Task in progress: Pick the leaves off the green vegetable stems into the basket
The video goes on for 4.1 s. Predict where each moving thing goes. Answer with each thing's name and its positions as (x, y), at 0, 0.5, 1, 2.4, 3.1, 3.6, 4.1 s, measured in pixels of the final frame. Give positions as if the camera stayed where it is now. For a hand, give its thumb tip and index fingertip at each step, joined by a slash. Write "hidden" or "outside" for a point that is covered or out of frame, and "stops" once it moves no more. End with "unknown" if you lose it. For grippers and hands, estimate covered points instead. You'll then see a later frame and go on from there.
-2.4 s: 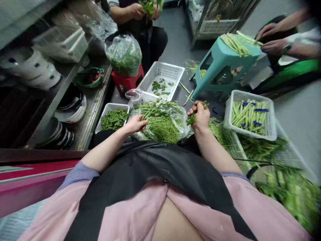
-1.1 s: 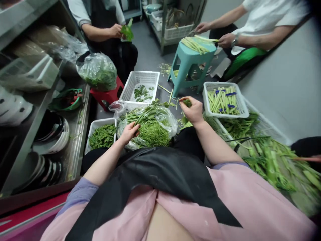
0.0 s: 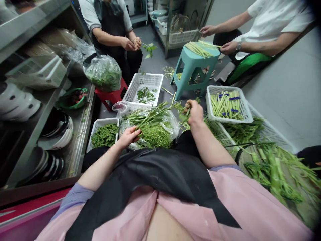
left hand: (143, 131)/(140, 133) (145, 132)/(142, 136) (146, 130)/(144, 130) (149, 128)/(144, 133) (155, 129)/(152, 132) (149, 134)/(149, 135) unknown
right hand: (190, 100)/(186, 103) (164, 122)/(162, 119) (163, 127)/(163, 126) (155, 120)/(155, 122) (160, 118)/(160, 119) (196, 99)/(202, 100) (171, 108)/(169, 105)

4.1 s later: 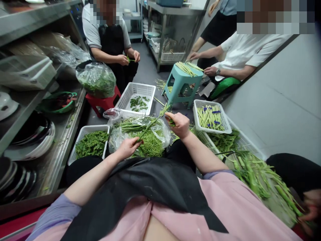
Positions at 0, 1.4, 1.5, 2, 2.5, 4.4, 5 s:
small bunch of green vegetable stems: (152, 125) (134, 134) (135, 134) (140, 136) (138, 135) (124, 132) (86, 140)
right hand: (166, 118)/(164, 115) (147, 126)/(144, 126) (147, 128)/(145, 129) (150, 127)/(148, 126) (147, 132)/(146, 132) (120, 125)/(120, 131) (138, 138)/(139, 139)

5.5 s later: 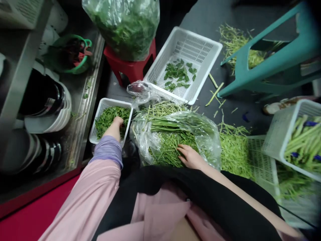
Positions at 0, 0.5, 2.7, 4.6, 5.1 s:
large bunch of leafy green shoots: (168, 125) (168, 125) (184, 134) stops
left hand: (126, 121)/(123, 122) (169, 128)/(169, 123) (178, 140)/(171, 132) (171, 145)/(169, 141) (172, 144)/(169, 139)
right hand: (179, 155)/(175, 149) (194, 149)/(197, 139) (187, 159)/(177, 146) (178, 153)/(171, 148) (179, 151)/(171, 140)

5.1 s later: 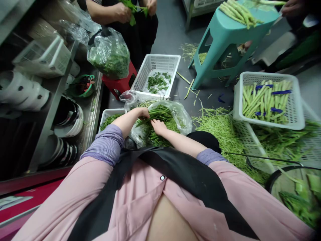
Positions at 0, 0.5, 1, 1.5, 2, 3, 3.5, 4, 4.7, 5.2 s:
large bunch of leafy green shoots: (156, 112) (158, 112) (156, 110) (156, 106) (123, 97) (127, 115) (138, 118) (135, 124) (134, 124) (125, 123)
left hand: (148, 121)/(148, 120) (149, 121)/(150, 119) (151, 118)/(151, 117) (148, 113)/(147, 113) (92, 97)/(90, 97) (124, 149)/(127, 142) (142, 158)/(140, 143) (135, 157)/(136, 145) (136, 155)/(135, 146) (127, 151)/(128, 147)
right hand: (155, 126)/(150, 121) (155, 124)/(150, 117) (155, 121)/(151, 115) (155, 117)/(153, 112) (160, 117)/(155, 107) (153, 132)/(149, 128) (137, 143)/(144, 135) (142, 139)/(144, 145) (141, 143)/(144, 140) unknown

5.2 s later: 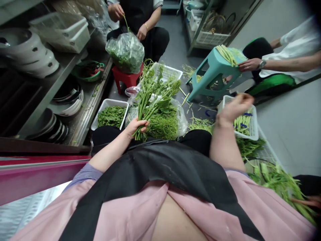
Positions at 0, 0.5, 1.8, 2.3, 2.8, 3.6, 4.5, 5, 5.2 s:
large bunch of leafy green shoots: (151, 99) (153, 97) (138, 100) (145, 101) (147, 100) (148, 100) (154, 102) (150, 102) (148, 104)
left hand: (148, 122)/(146, 122) (149, 126)/(147, 123) (132, 117)/(135, 117) (137, 117)/(139, 117) (138, 116)/(138, 119) (140, 117)/(138, 121) (146, 122)/(142, 122) (142, 121)/(137, 122) (141, 122)/(136, 124)

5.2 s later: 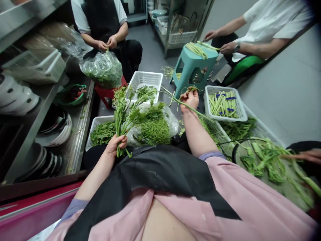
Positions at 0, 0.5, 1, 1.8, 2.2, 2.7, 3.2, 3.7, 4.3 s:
large bunch of leafy green shoots: (129, 117) (117, 104) (141, 104) (115, 106) (119, 108) (121, 106) (124, 105) (124, 106) (121, 108)
left hand: (126, 136)/(122, 139) (135, 123)/(132, 123) (151, 123)/(146, 123) (120, 133)/(119, 134) (122, 134)/(121, 136) (121, 136)/(121, 137) (121, 134)/(122, 135) (123, 133)/(124, 133) (120, 138)/(119, 139)
right hand: (189, 88)/(187, 89) (183, 85)/(179, 83) (162, 93)/(162, 92) (156, 124)/(152, 122) (143, 111)/(137, 110) (164, 93)/(160, 94) (153, 98)/(151, 96) (156, 97)/(155, 97) (170, 93)/(169, 93)

